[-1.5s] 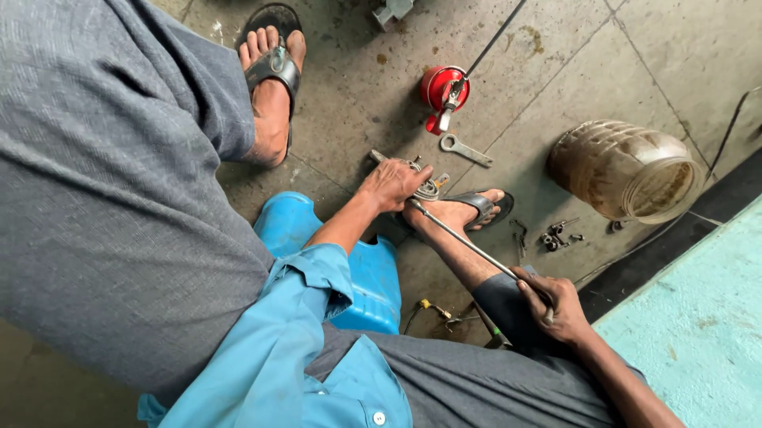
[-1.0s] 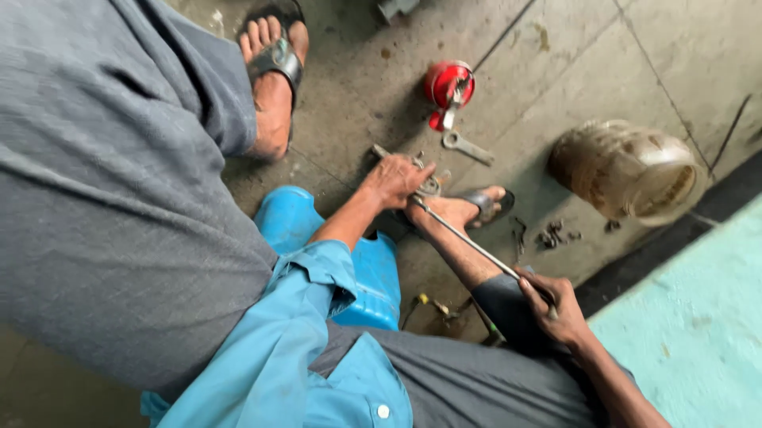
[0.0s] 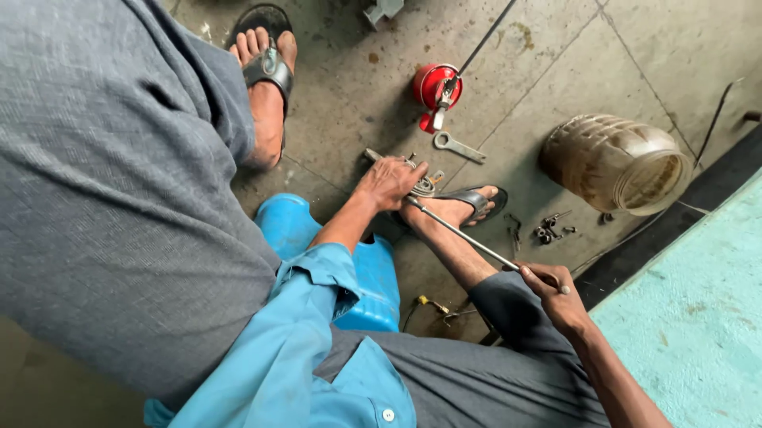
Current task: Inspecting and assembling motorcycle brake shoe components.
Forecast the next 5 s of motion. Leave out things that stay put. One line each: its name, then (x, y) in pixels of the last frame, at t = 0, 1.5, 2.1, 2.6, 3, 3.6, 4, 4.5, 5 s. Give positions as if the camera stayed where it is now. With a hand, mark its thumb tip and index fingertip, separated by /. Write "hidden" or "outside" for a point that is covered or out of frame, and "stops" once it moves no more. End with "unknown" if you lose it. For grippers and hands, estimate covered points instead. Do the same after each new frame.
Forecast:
long T-handle socket wrench: (483, 248) (492, 244) (489, 241) (587, 165) (551, 131) (549, 97) stops
round brake backing plate: (417, 183) (415, 187) (406, 184) (398, 173) (402, 186) outside outside outside outside
left hand: (398, 194)/(424, 164) (395, 190)/(422, 157) (405, 188)/(415, 161) (399, 186)/(398, 163) (408, 198)/(404, 177) outside outside outside outside
right hand: (522, 270)/(509, 269) (537, 263)/(525, 257) (547, 256)/(520, 258) (597, 207)/(598, 189) (540, 168)/(542, 151) outside outside outside outside/(514, 317)

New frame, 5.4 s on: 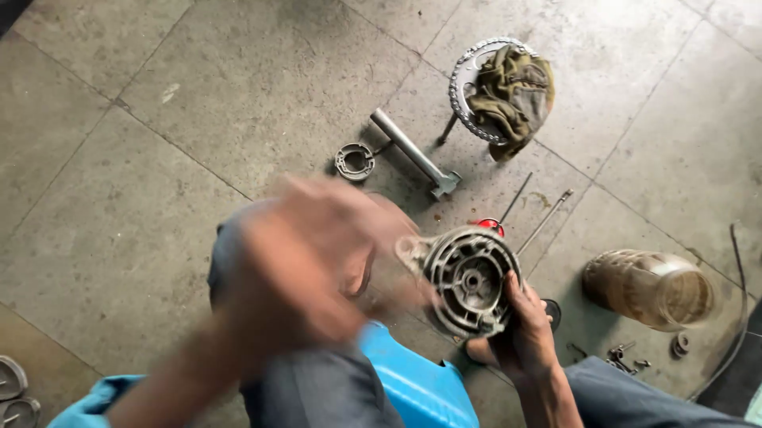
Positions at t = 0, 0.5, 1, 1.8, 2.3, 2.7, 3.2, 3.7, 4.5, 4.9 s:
round brake backing plate: (473, 283) (445, 160) (423, 166) (409, 163) (389, 143) stops
pair of brake shoes with springs: (355, 162) (355, 162) (355, 162) (350, 156) (355, 162) (359, 165) (396, 164) (439, 213) stops
metal-handled hammer: (413, 152) (413, 152) (413, 152) (413, 152) (404, 125) (400, 97) (378, 81) stops
left hand: (402, 266)/(383, 256) (413, 185)/(432, 179) (380, 128)/(404, 131) (342, 146)/(325, 133) (342, 152)/(330, 142) (342, 149)/(334, 137) (376, 141)/(370, 123) (416, 185)/(416, 173) (413, 176)/(410, 167) (414, 179)/(406, 171)
right hand: (514, 274)/(488, 261) (478, 185)/(452, 170) (456, 172)/(442, 171) (431, 177)/(432, 180) (414, 139)/(421, 123) (412, 120)/(416, 109) (390, 112)/(383, 116) (449, 171)/(438, 172) (431, 186)/(429, 183) (430, 180)/(431, 182)

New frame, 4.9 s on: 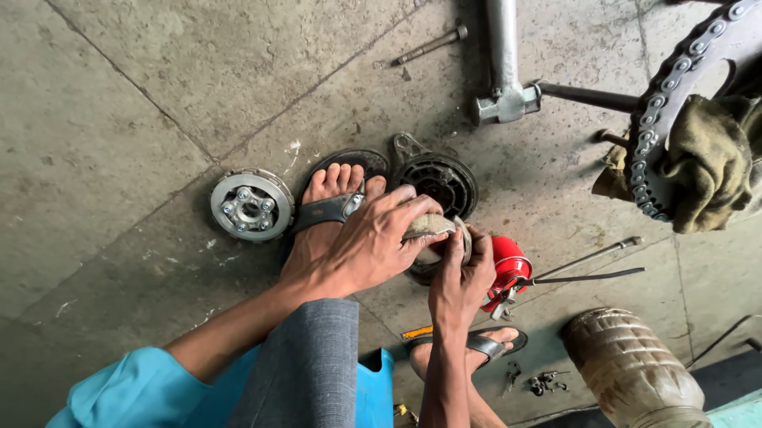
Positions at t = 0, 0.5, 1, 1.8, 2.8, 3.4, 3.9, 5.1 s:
pair of brake shoes with springs: (435, 245) (437, 244) (406, 295) (430, 239) (437, 225) (449, 215) (454, 244) (419, 233)
left hand: (437, 240)/(434, 214) (425, 227)/(414, 206) (412, 288)/(437, 233) (415, 232)/(413, 205) (412, 230)/(391, 183) (419, 200)/(384, 159) (465, 195)/(463, 174) (408, 242)/(405, 202)
right hand: (458, 230)/(457, 225) (470, 264)/(450, 227) (426, 290)/(417, 261) (434, 244)/(450, 216) (438, 228)/(457, 206) (455, 215)/(472, 201) (447, 240)/(461, 234) (430, 238)/(439, 223)

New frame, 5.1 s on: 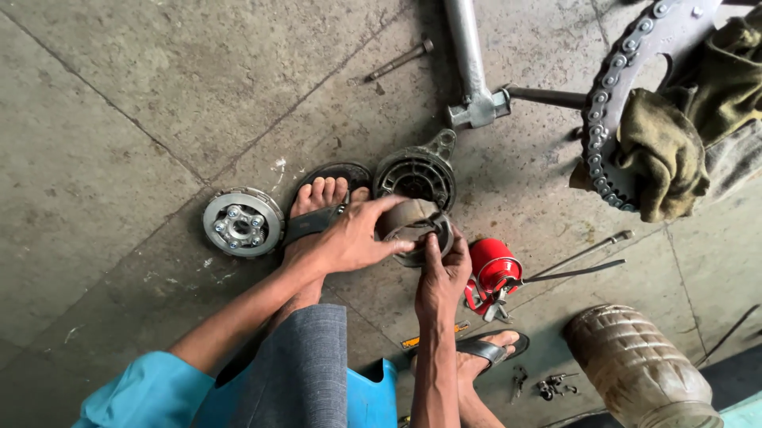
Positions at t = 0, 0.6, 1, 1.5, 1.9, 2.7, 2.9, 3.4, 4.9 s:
round brake backing plate: (414, 181) (414, 181) (452, 208) (448, 214) stops
pair of brake shoes with springs: (416, 229) (414, 217) (441, 230) (429, 258) (447, 247) (443, 229) (438, 228) (453, 229) (446, 227)
left hand: (409, 241)/(404, 203) (399, 224)/(389, 198) (422, 224)/(436, 198) (408, 240)/(428, 221) (438, 226)/(439, 196) (439, 223)/(440, 199) (448, 211)/(450, 192) (445, 217)/(442, 202) (434, 214)/(427, 204)
right hand: (431, 237)/(439, 223) (424, 229)/(442, 220) (432, 243)/(454, 234) (413, 263)/(442, 230) (476, 252)/(468, 233) (461, 220)/(464, 211) (458, 226)/(454, 220) (474, 210)/(472, 196) (454, 207)/(449, 193)

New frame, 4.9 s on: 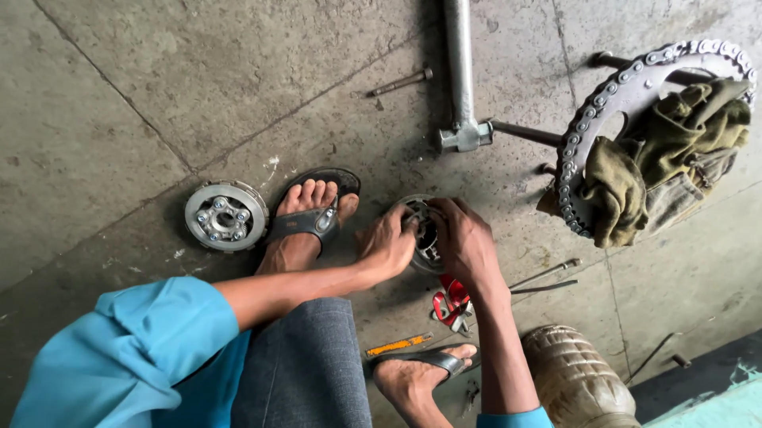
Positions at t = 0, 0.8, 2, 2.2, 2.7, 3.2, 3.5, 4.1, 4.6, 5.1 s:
pair of brake shoes with springs: (426, 233) (426, 237) outside outside outside outside outside outside outside outside
left hand: (415, 220)/(408, 211) (412, 229)/(412, 212) outside outside outside outside outside outside outside outside
right hand: (437, 213)/(432, 200) (437, 220)/(433, 204) outside outside outside outside outside outside outside outside

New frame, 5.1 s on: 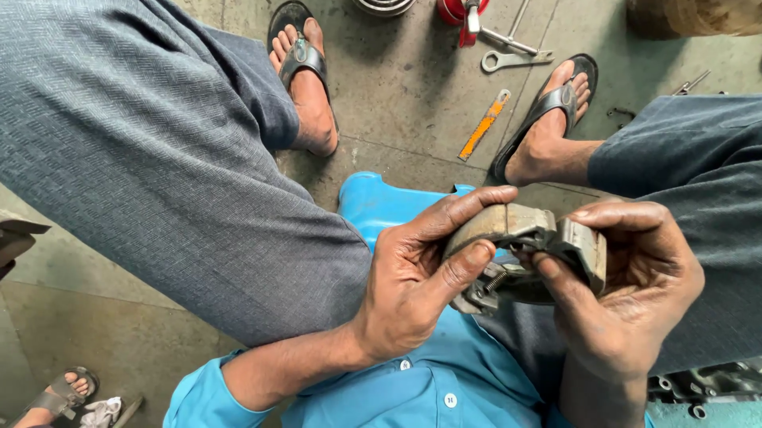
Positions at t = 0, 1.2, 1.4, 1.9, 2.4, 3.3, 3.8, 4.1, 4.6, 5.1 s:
round brake backing plate: (383, 5) (383, 5) (383, 5) (383, 5) (383, 5) (383, 5) (383, 5) outside outside outside
pair of brake shoes with springs: (524, 254) (501, 223) (500, 225) (495, 252) (468, 279) outside outside outside outside (383, 7)
left hand: (489, 253)/(505, 205) (465, 230)/(466, 172) (463, 231)/(463, 177) (508, 269)/(503, 215) (459, 279)/(449, 241) outside outside outside (369, 6)/outside (368, 17)/outside
right hand: (545, 261)/(582, 234) (513, 213)/(575, 209) (510, 211)/(569, 193) (489, 259)/(517, 220) (470, 265)/(485, 239) outside outside outside outside (392, 22)/(410, 17)

